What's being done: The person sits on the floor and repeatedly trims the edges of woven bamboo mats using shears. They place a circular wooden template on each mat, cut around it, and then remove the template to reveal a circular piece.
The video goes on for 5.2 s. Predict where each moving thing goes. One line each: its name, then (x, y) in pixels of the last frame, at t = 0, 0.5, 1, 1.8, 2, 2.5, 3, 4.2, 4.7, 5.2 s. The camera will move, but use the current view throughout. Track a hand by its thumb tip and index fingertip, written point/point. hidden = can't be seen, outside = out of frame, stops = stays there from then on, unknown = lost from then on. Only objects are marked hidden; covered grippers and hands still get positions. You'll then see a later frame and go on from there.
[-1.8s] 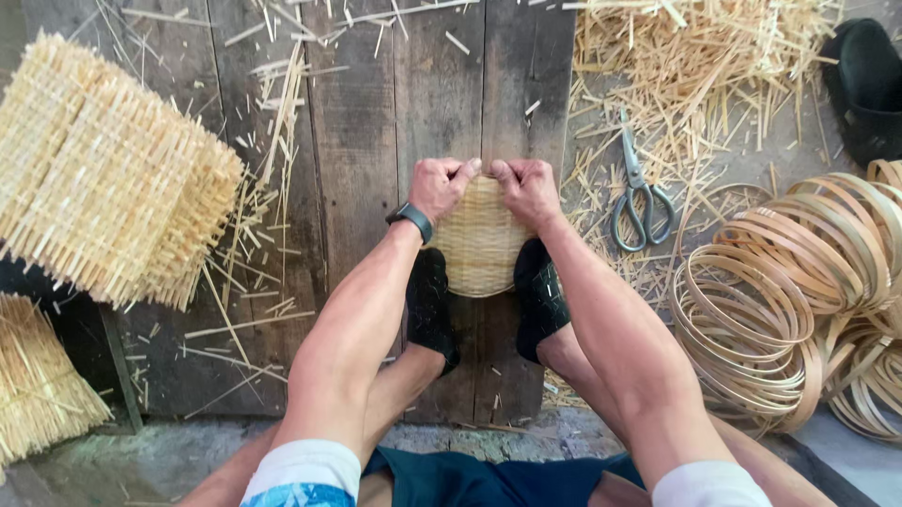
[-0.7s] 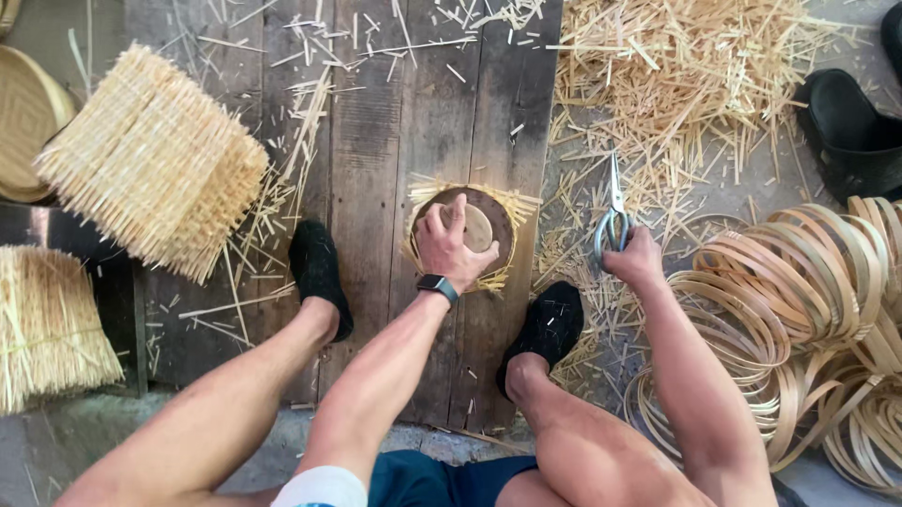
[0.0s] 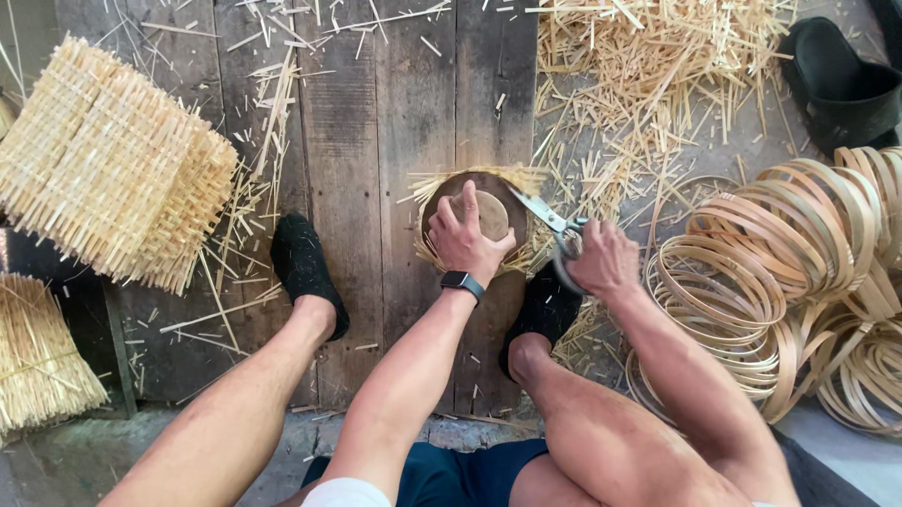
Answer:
metal shears: (558, 228) (571, 206) (557, 202) (553, 199) (539, 194) (547, 198) (546, 192) (533, 193) (528, 192) (643, 151)
round wooden template: (475, 217) (481, 223) (474, 224) (472, 226) (474, 230) (471, 232) (466, 230) (474, 232) stops
left hand: (508, 233)/(470, 180) (501, 255)/(500, 188) (515, 250)/(485, 184) (507, 257)/(481, 191) (501, 258)/(494, 197) (486, 275)/(498, 208) (482, 267)/(489, 204) (486, 267)/(499, 208) (472, 276)/(505, 227) (476, 187)/(469, 173)
right hand: (568, 249)/(592, 237) (589, 217)/(604, 205) (573, 217)/(593, 197) (578, 213)/(598, 201) (568, 211)/(585, 194) (575, 205)/(588, 198) (576, 204)/(587, 187) (562, 214)/(580, 192) (565, 215)/(577, 192) (595, 202)/(617, 192)

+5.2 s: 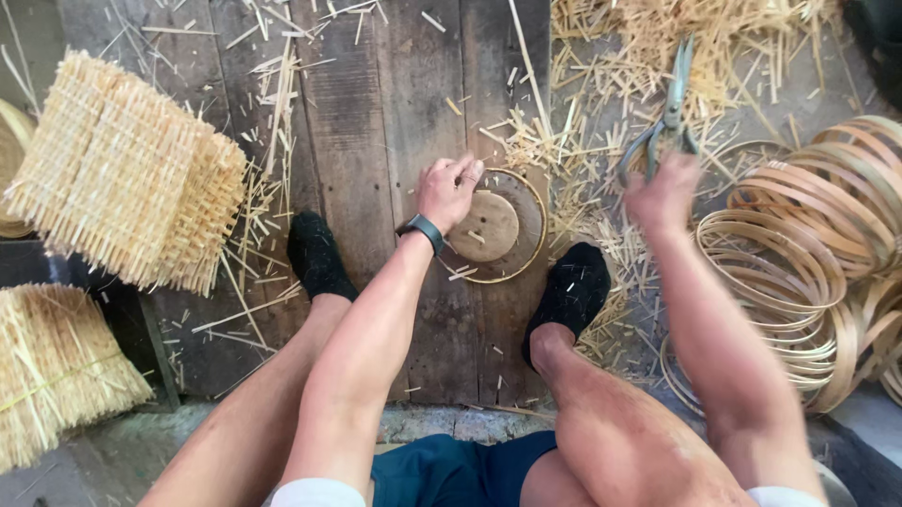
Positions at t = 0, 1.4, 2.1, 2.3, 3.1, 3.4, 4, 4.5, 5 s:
round wooden template: (488, 225) (491, 206) (522, 212) (520, 218) (613, 249) (520, 224) (483, 212) (483, 212) hidden
woven bamboo mat with round rim: (489, 225) (492, 212) (506, 199) (502, 200) hidden hidden hidden hidden hidden
woven bamboo mat: hidden hidden hidden hidden hidden (110, 183) (99, 155) (8, 170) (476, 218)
left hand: (488, 174)/(481, 158) (452, 237)/(459, 231) (495, 231)/(488, 195) (475, 219)/(477, 192) (505, 129)/(507, 133) (478, 196)/(477, 186) (194, 197)/(137, 179) (22, 169)/(10, 149) (467, 275)/(460, 243)
right hand: (622, 180)/(646, 168) (541, 241)/(539, 239) (504, 236)/(551, 184) (518, 234)/(544, 201) (646, 259)/(626, 238) (570, 220)/(546, 215) (546, 230)/(533, 234) (567, 219)/(552, 221) (540, 218)/(545, 208)

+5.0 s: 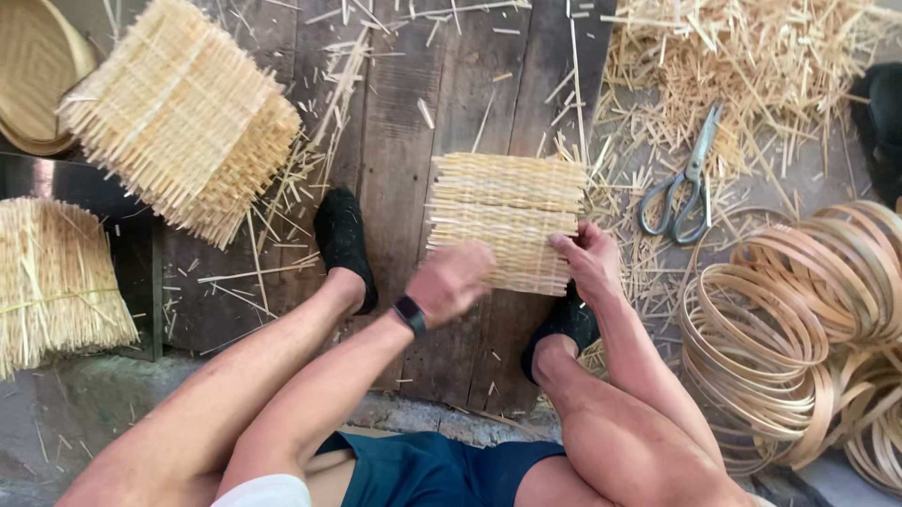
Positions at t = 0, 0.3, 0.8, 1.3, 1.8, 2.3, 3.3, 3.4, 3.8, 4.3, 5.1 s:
thin bamboo hoop: hidden hidden hidden (771, 309) (608, 202) (552, 199) (536, 203) (539, 192) (527, 175) (517, 203) (520, 204)
left hand: (481, 279)/(480, 248) (436, 226)/(434, 215) (420, 205)/(404, 190) (418, 170)/(403, 152) (485, 158)/(512, 173) (441, 161)/(447, 208) (437, 130)/(451, 164) (435, 133)/(452, 168) (424, 130)/(439, 161) (456, 177)/(454, 174) (464, 197)/(458, 187)
right hand: (554, 239)/(558, 231) (544, 238)/(555, 232) (722, 290)/(746, 281) (756, 368)/(757, 362) (767, 157)/(722, 196) (684, 120)/(689, 184) (663, 152)/(636, 212) (668, 151)/(635, 204) (657, 158)/(620, 192) (580, 198)/(586, 194) (577, 204)/(586, 196)

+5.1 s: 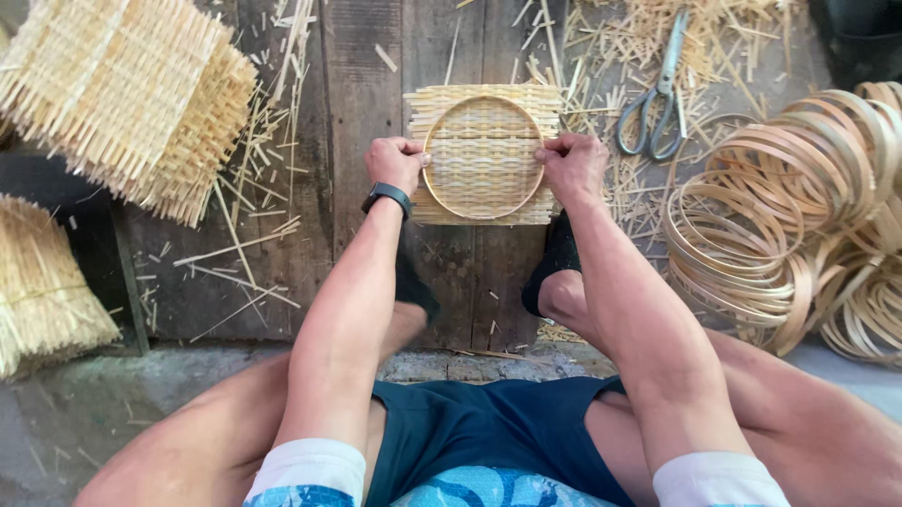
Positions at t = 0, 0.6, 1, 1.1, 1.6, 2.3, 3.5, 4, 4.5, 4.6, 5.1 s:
metal shears: (662, 90) (662, 90) (662, 90) (662, 90) (662, 90) (662, 90) (577, 172) (571, 162) (555, 155) (557, 160) (570, 162)
woven bamboo mat: (483, 155) (483, 155) (476, 143) (482, 135) (481, 142) (494, 140) (504, 141) (507, 146) stops
thin bamboo hoop: (483, 158) (484, 160) (480, 164) (484, 160) (484, 157) (486, 152) (483, 163) (488, 164) (494, 174) stops
left hand: (426, 157)/(418, 147) (426, 162)/(420, 156) (465, 120)/(460, 104) (480, 111)/(480, 94) (480, 101)/(484, 100) (493, 138)/(480, 113) (508, 192)/(487, 127) (511, 193)/(495, 125) (495, 210)/(519, 144) (505, 207)/(513, 132) (509, 203)/(510, 132)
right hand: (539, 152)/(547, 144) (540, 157)/(547, 151) (465, 229)/(464, 152) (460, 224)/(447, 159) (483, 149)/(489, 113) (655, 71)/(657, 92) (578, 190)/(606, 178) (588, 167)/(603, 159) (577, 169)/(600, 153) (583, 166)/(601, 158) (592, 164)/(606, 159)

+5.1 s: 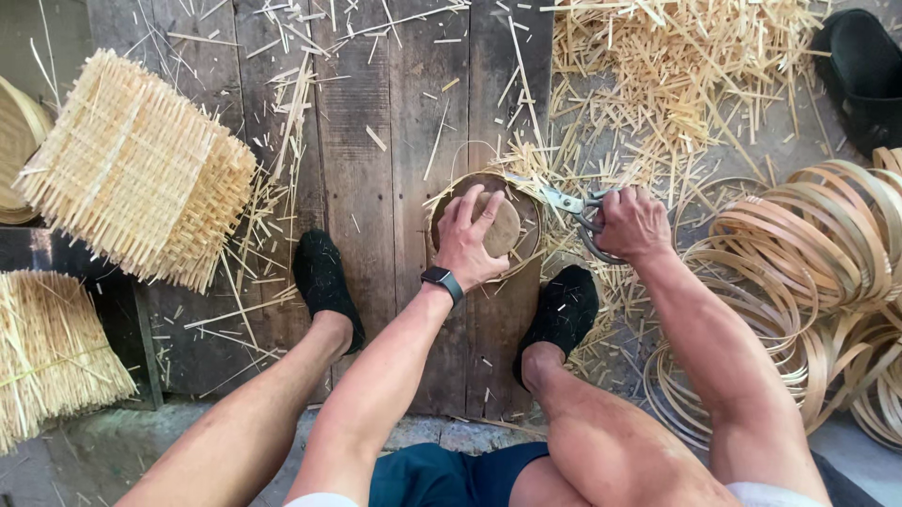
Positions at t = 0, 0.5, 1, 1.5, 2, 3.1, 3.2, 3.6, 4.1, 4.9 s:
metal shears: (575, 208) (564, 205) (558, 197) (547, 200) (555, 202) (610, 181) (633, 168) (641, 175) stops
round wooden template: (488, 227) (487, 228) (484, 224) (483, 227) (483, 229) (483, 238) (483, 239) (499, 248) (499, 243) (500, 231)
woven bamboo mat: (488, 227) (485, 228) (483, 224) (483, 227) (483, 229) (484, 236) (485, 236) (502, 244) (503, 242) (501, 231)
thin bamboo hoop: (488, 227) (485, 228) (483, 224) (483, 227) (483, 229) (484, 236) (485, 236) (502, 244) (503, 242) (501, 231)
left hand: (504, 259)/(500, 193) (521, 259)/(493, 188) (513, 255)/(491, 189) (502, 268)/(512, 210) (513, 258)/(494, 190) (490, 224)/(487, 188) (480, 189)/(470, 176) (521, 192)/(511, 188) (458, 226)/(451, 224) (465, 255)/(470, 251)
right hand: (598, 212)/(614, 205) (584, 214)/(607, 198) (575, 217)/(603, 196) (571, 216)/(595, 196) (588, 212)/(600, 197) (614, 212)/(642, 205) (616, 209)/(649, 193) (545, 229)/(551, 231) (559, 217)/(564, 211) (539, 260)/(533, 264)

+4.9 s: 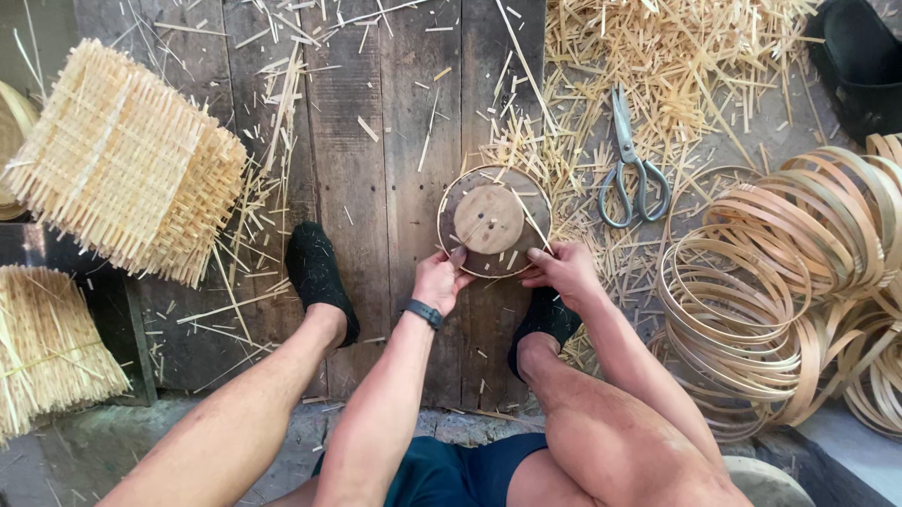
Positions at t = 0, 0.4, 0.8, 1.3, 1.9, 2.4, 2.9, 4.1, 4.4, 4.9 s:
round wooden template: (492, 221) (488, 219) (518, 238) (583, 254) (534, 233) (484, 194) (484, 194) hidden hidden hidden
woven bamboo mat: (493, 221) (485, 219) (519, 213) (450, 246) hidden hidden hidden hidden hidden hidden
thin bamboo hoop: (493, 221) (485, 219) (519, 213) (450, 246) hidden hidden hidden hidden hidden hidden
woven bamboo mat: hidden hidden (91, 156) (91, 156) (91, 156) (91, 156) (74, 137) (478, 204) (471, 200) (469, 185)
left hand: (458, 246)/(463, 242) (454, 239)/(460, 233) (497, 219)/(502, 200) (408, 247)/(403, 250) (502, 205)/(494, 211) (222, 162)/(157, 118) (137, 166)/(127, 152) (422, 210)/(417, 200) (418, 210)/(412, 199) (378, 179)/(347, 161)
right hand: (531, 249)/(525, 253) (531, 241)/(547, 229) (516, 241)/(523, 218) (613, 270)/(606, 235) (592, 231)/(562, 218) (532, 232)/(523, 233) (543, 234)/(532, 233) (532, 205)/(549, 191) (532, 201)/(554, 185) (749, 301)/(770, 291)

